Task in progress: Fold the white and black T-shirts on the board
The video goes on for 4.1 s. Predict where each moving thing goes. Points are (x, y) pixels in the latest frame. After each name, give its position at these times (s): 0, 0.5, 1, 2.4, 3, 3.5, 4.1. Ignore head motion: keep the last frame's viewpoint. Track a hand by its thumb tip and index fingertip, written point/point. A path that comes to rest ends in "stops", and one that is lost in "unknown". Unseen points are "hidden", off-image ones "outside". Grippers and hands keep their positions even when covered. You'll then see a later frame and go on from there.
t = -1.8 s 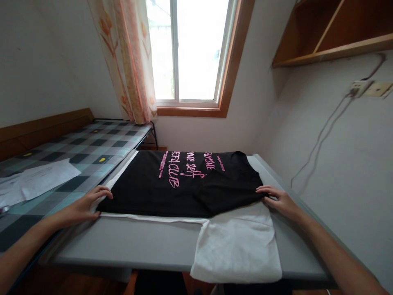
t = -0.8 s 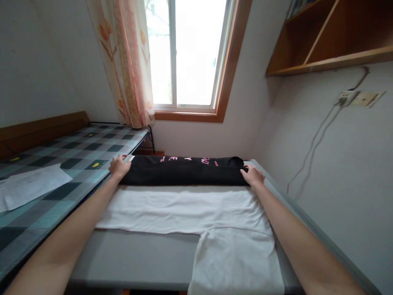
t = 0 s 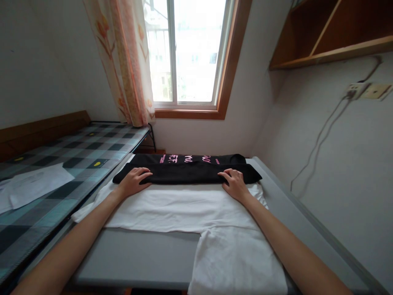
black T-shirt with pink lettering: (187, 170) (189, 169) (190, 169) (187, 180) stops
white T-shirt: (192, 208) (192, 208) (191, 208) (183, 237) stops
left hand: (149, 182)/(152, 175) (132, 178)/(128, 168) (129, 180)/(119, 176) (105, 190)/(111, 178) (187, 172)/(190, 170) (207, 177)/(210, 175) (211, 168)/(209, 168)
right hand: (225, 182)/(219, 174) (236, 181)/(233, 176) (247, 182)/(258, 177) (267, 196)/(267, 189) (249, 178)/(247, 175) (256, 190)/(254, 189) (261, 178)/(260, 179)

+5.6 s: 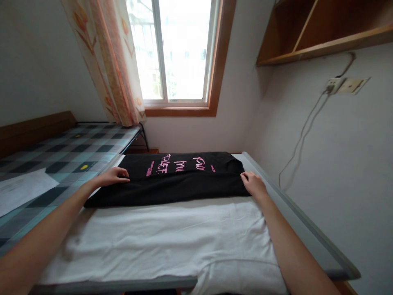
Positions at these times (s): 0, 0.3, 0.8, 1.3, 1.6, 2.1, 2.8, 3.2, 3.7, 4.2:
left hand: (132, 180)/(128, 180) (128, 175)/(125, 176) (127, 174)/(125, 174) (136, 173)/(139, 166) (172, 181)/(175, 174) (177, 190)/(182, 178) (162, 174)/(162, 177) (155, 172)/(156, 183) (154, 170)/(156, 175) (151, 173)/(154, 165)
right hand: (242, 175)/(241, 177) (242, 176)/(241, 176) (229, 176)/(228, 172) (224, 179)/(225, 171) (204, 178)/(204, 169) (195, 178)/(193, 170) (216, 168)/(211, 167) (214, 166)/(211, 166) (219, 169)/(215, 163) (214, 170)/(211, 167)

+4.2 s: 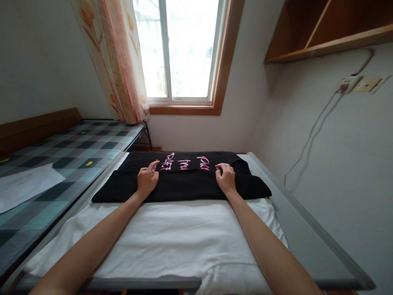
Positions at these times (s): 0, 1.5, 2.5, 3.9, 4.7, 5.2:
left hand: (155, 171)/(158, 163) (158, 173)/(164, 167) (166, 177)/(170, 172) stops
right hand: (219, 170)/(216, 167) (215, 172)/(213, 166) (211, 175)/(210, 171) stops

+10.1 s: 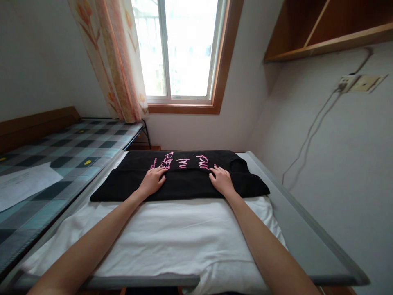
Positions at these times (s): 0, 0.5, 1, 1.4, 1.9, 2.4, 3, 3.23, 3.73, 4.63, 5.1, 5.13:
black T-shirt with pink lettering: (181, 173) (182, 173) (183, 173) (182, 175) (181, 178) (181, 184) (181, 187) stops
white T-shirt: (178, 230) (178, 230) (178, 230) (178, 236) (178, 244) (177, 253) (176, 255) (176, 253) (185, 244) stops
left hand: (165, 176)/(168, 170) (166, 176)/(167, 167) (167, 178)/(168, 168) (166, 180)/(167, 171) (165, 185)/(166, 174) (163, 192)/(164, 180) (158, 185)/(158, 186) (159, 183)/(158, 185) (155, 174)/(157, 172) stops
right hand: (210, 173)/(210, 170) (210, 174)/(209, 168) (210, 175)/(210, 169) (211, 178)/(210, 171) (212, 183)/(211, 175) (213, 190)/(212, 181) (202, 181)/(203, 183) (200, 182)/(202, 184) (212, 161)/(212, 163) unknown

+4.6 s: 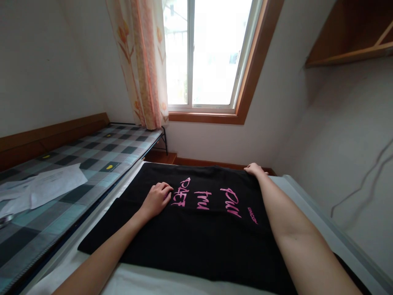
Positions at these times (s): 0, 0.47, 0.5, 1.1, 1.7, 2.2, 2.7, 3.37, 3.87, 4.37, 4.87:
left hand: (171, 193)/(174, 191) (171, 193)/(173, 191) (171, 193)/(173, 191) (171, 194)/(173, 192) (208, 181)/(208, 173) (215, 177)/(215, 172) (215, 174)/(216, 170) (214, 170)/(216, 163) (214, 166)/(216, 161) stops

